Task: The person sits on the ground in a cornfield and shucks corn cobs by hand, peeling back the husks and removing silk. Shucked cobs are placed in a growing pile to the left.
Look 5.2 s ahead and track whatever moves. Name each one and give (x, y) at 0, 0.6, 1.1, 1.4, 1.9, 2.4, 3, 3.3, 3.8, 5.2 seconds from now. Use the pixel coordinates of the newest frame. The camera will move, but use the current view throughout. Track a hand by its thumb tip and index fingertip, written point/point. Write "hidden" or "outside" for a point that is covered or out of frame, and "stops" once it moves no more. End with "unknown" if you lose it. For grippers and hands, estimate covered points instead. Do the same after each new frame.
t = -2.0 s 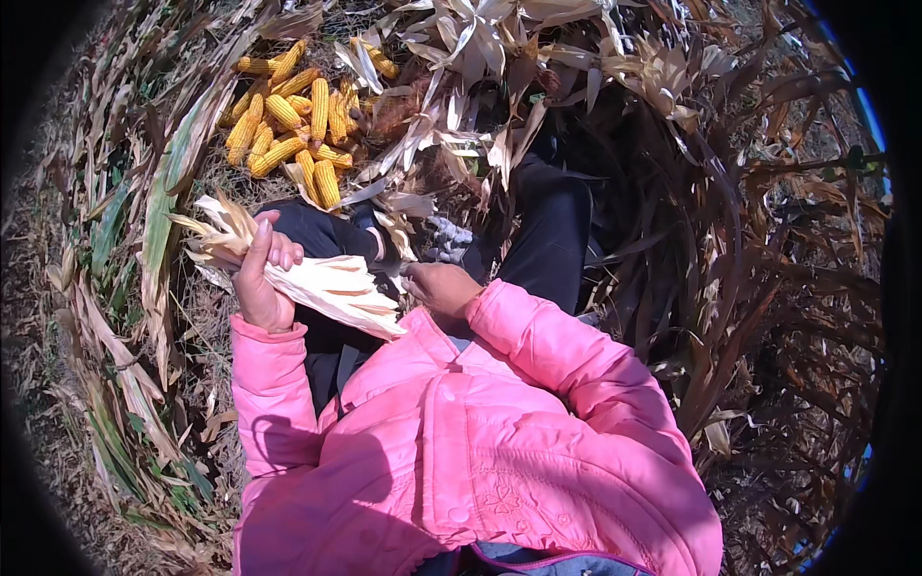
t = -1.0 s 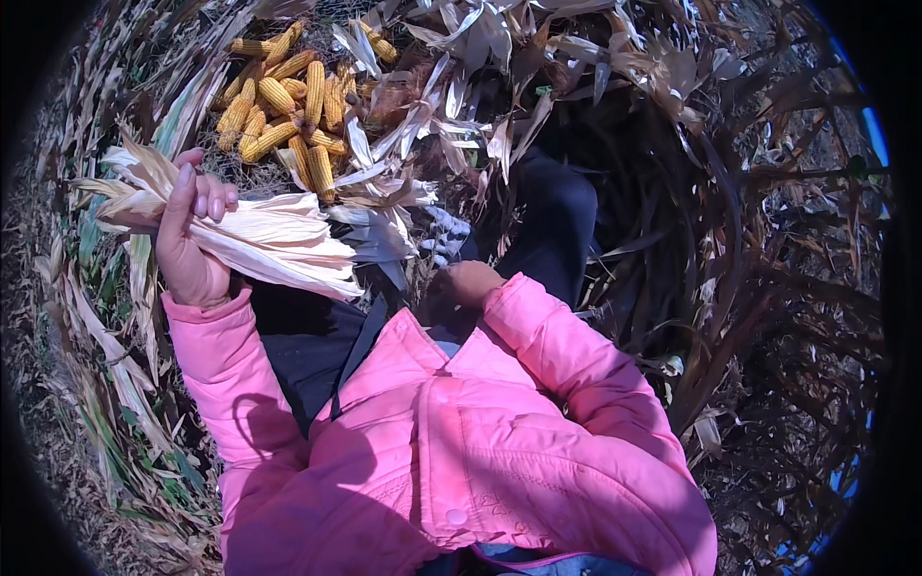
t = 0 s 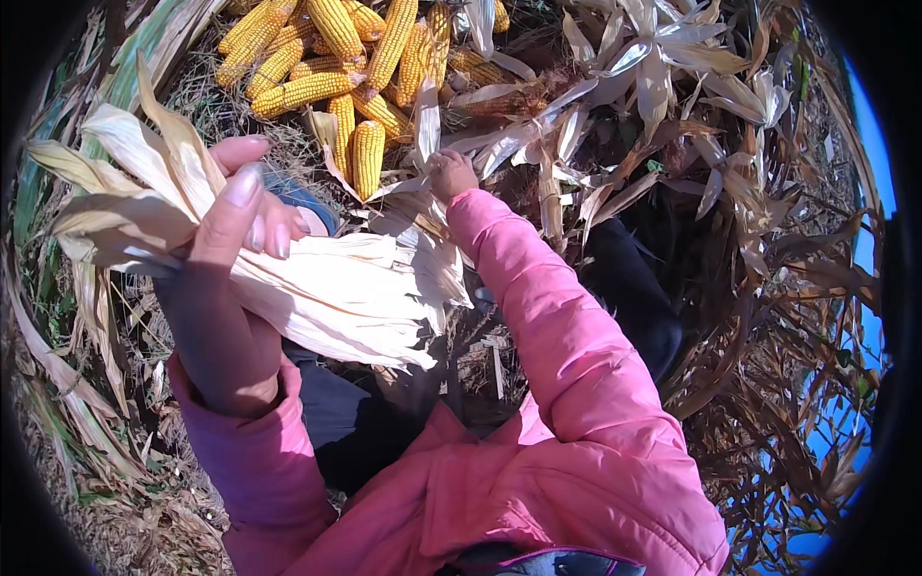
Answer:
bundle of pale corn husks: (267, 271) (265, 233) (302, 211) (304, 217) (278, 225) (301, 221) (330, 224) (375, 225) (405, 240) (371, 216)
narrow tan husk scrap: hidden (446, 213) (452, 219) (615, 172) hidden hidden hidden hidden hidden hidden
forked white corn husk: hidden hidden hidden hidden (428, 231) (480, 208) (499, 203) (508, 193) (478, 190) hidden
left hand: (234, 174)/(257, 141) (217, 132)/(232, 106) (256, 103)/(265, 79) (249, 109)/(260, 81) (228, 126)/(244, 96) (259, 115)/(281, 76) (352, 131)/(351, 111) (421, 169)/(420, 146) (452, 209)/(447, 195) (356, 170)/(382, 147)
right hand: (435, 168)/(430, 161) (463, 242)/(474, 213) (481, 240)/(480, 229) (601, 206)/(614, 200) (440, 269)/(460, 246) (487, 259)/(500, 257) (498, 240)/(496, 235) (517, 239)/(508, 236) (470, 271)/(454, 255) (504, 198)/(479, 173)

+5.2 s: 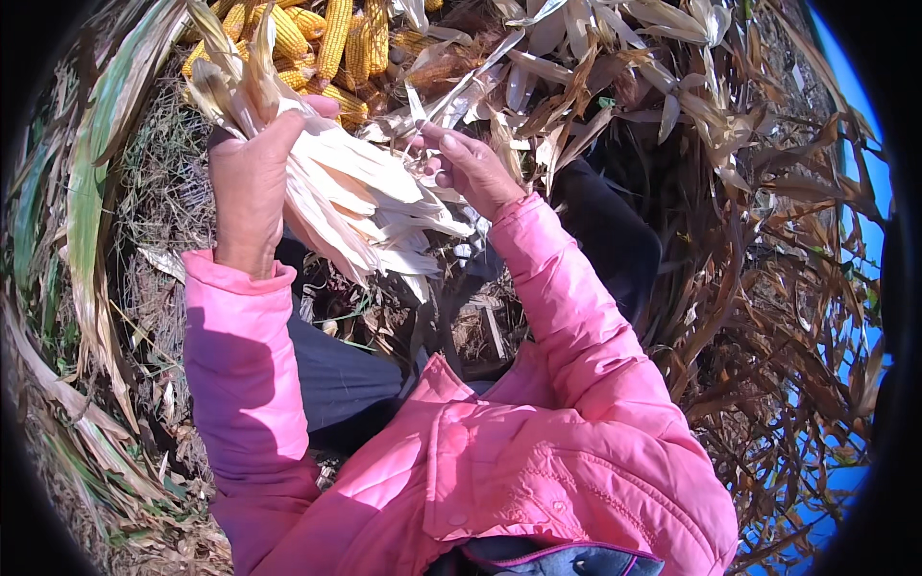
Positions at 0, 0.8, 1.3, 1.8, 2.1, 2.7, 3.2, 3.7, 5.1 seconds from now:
bundle of pale corn husks: (317, 158) (270, 154) (260, 163) (324, 173) (316, 168) (331, 153) (334, 155) (323, 151) (305, 163)
broad white corn husk: hidden (407, 212) (408, 189) (424, 189) (407, 195) (413, 141) (402, 131) hidden hidden
left hand: (298, 122)/(319, 102) (248, 94)/(244, 77) (260, 95)/(256, 86) (364, 130)/(357, 105) (333, 113)/(321, 86) (362, 119)/(349, 82) (349, 117)/(354, 97) (356, 87)/(351, 84) (341, 113)/(331, 86)
right hand: (444, 137)/(423, 127) (431, 221)/(410, 196) (441, 217)/(438, 202) (459, 219)/(440, 201) (452, 207)/(435, 188) (442, 152)/(440, 122) (409, 179)/(404, 128) (349, 166)/(341, 95) (438, 194)/(447, 146)

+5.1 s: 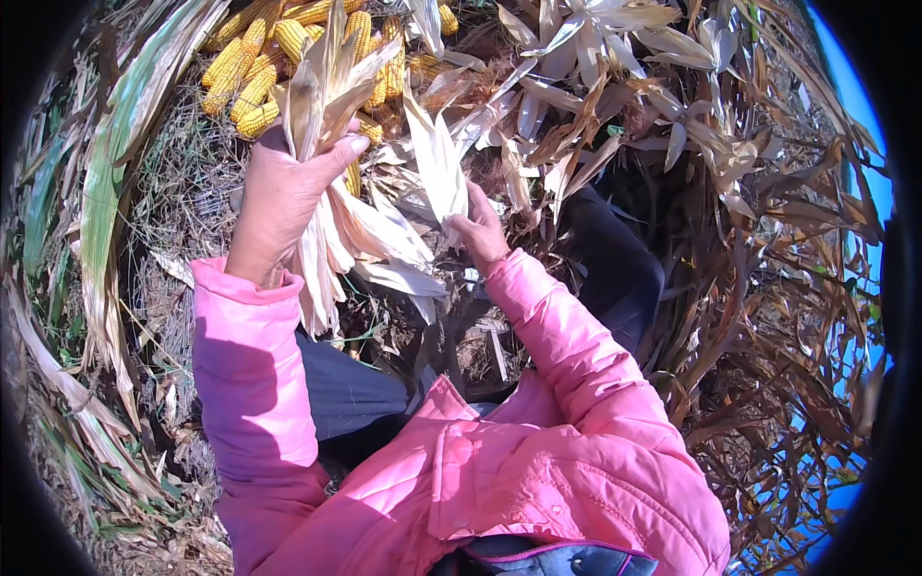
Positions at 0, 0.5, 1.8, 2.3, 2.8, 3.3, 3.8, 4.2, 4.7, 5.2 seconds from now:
bundle of pale corn husks: (324, 187) (341, 184) (299, 182) (294, 176) (338, 189) (340, 185) (292, 165) (283, 176) (287, 180) (309, 179)
pointed white corn husk: (436, 166) (399, 174) hidden hidden hidden hidden hidden hidden hidden hidden
wide cream corn husk: hidden hidden (410, 242) (412, 221) (402, 180) (388, 184) hidden hidden hidden hidden
long white corn husk: hidden hidden hidden (407, 280) (407, 280) (407, 280) (407, 280) (411, 275) (413, 274) (409, 221)
left hand: (361, 142)/(351, 114) (381, 141)/(371, 100) (288, 99)/(279, 86) (304, 107)/(288, 85) (367, 137)/(360, 116) (360, 122)/(360, 89) (280, 113)/(269, 96) (262, 125)/(262, 103) (288, 128)/(282, 104) (327, 123)/(313, 95)
right hand: (448, 220)/(458, 172) (424, 225)/(408, 166) (426, 305)/(424, 292) (444, 244)/(439, 217) (437, 226)/(417, 172) (414, 206)/(399, 166) (435, 178)/(429, 168) (420, 269)/(435, 243) (419, 271)/(437, 251) (438, 247)/(446, 239)

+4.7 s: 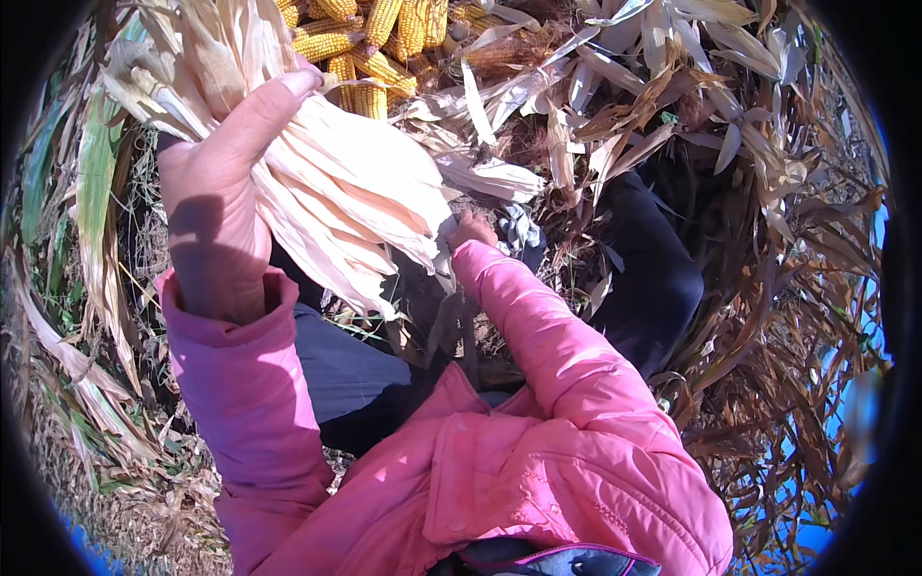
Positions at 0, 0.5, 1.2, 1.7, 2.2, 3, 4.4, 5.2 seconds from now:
bundle of pale corn husks: (295, 151) (327, 148) (361, 168) (363, 178) (347, 167) (312, 144) (252, 105) (312, 127)
long white corn husk: (436, 238) (441, 186) (477, 132) (495, 86) (404, 157) hidden hidden hidden
ribbed pale corn husk: (493, 177) (493, 177) (493, 177) (493, 177) (493, 177) (493, 177) (465, 165) (453, 179)
left hand: (297, 81)/(291, 48) (354, 75)/(337, 37) (386, 115)/(391, 34) (375, 111)/(389, 29) (331, 96)/(368, 83) (317, 57)/(290, 25) (233, 45)/(199, 37) (318, 47)/(284, 17)
right hand: (444, 236)/(465, 216) (470, 218)/(480, 210) (494, 222)/(513, 198) (510, 142)/(473, 125) (431, 146)/(424, 143) (454, 255)/(450, 246) (476, 176)/(469, 153) (490, 217)/(486, 191)

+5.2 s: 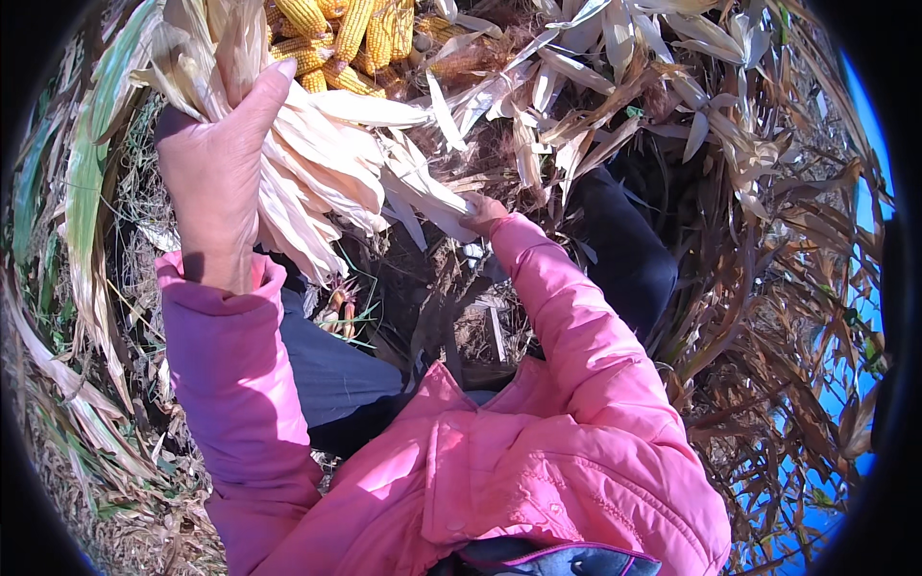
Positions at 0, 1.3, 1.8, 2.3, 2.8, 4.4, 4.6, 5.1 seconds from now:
bundle of pale corn husks: (281, 137) (338, 160) (344, 151) (338, 144) (339, 132) (318, 185) (326, 175) (327, 168)
ribbed pale corn husk: (425, 187) (458, 78) (424, 147) (419, 203) hidden hidden hidden hidden
tapered cream corn husk: hidden hidden hidden hidden hidden (435, 131) (402, 143) (394, 170)
left hand: (283, 65)/(254, 40) (358, 121)/(363, 72) (362, 124)/(363, 85) (342, 100)/(346, 65) (353, 94)/(344, 71) (347, 120)/(342, 92) (352, 117)/(348, 91) (359, 104)/(352, 89)
right hand: (463, 222)/(458, 196) (474, 186)/(458, 165) (438, 176)/(425, 114) (404, 133)/(359, 110) (313, 213)/(336, 134) (463, 191)/(453, 143) (439, 201)/(423, 130) (392, 158)/(391, 106)

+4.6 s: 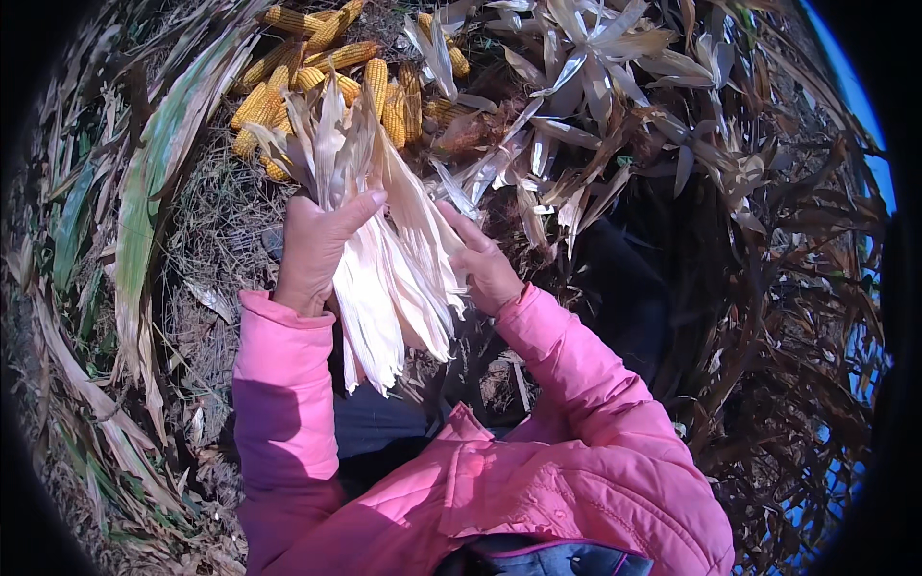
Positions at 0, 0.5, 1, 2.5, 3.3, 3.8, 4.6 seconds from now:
bundle of pale corn husks: (360, 242) (361, 236) (287, 238) (340, 248) (331, 246) (372, 245) (263, 234)
tapered cream corn husk: (418, 216) (411, 237) hidden hidden hidden hidden hidden
folded white corn husk: (423, 262) (423, 262) (423, 262) (378, 253) hidden hidden hidden
thin beige corn husk: hidden hidden hidden hidden (396, 179) (416, 227) hidden
left hand: (377, 198)/(372, 177) (381, 188)/(375, 176) (275, 162)/(254, 157) (350, 198)/(343, 181) (345, 202)/(321, 162) (391, 209)/(382, 174) (244, 177)/(241, 178)
right hand: (451, 262)/(434, 204) (409, 228)/(405, 188) (439, 242)/(446, 234) (395, 266)/(376, 234) (462, 205)/(461, 191) (416, 195)/(416, 187) (401, 344)/(387, 329)

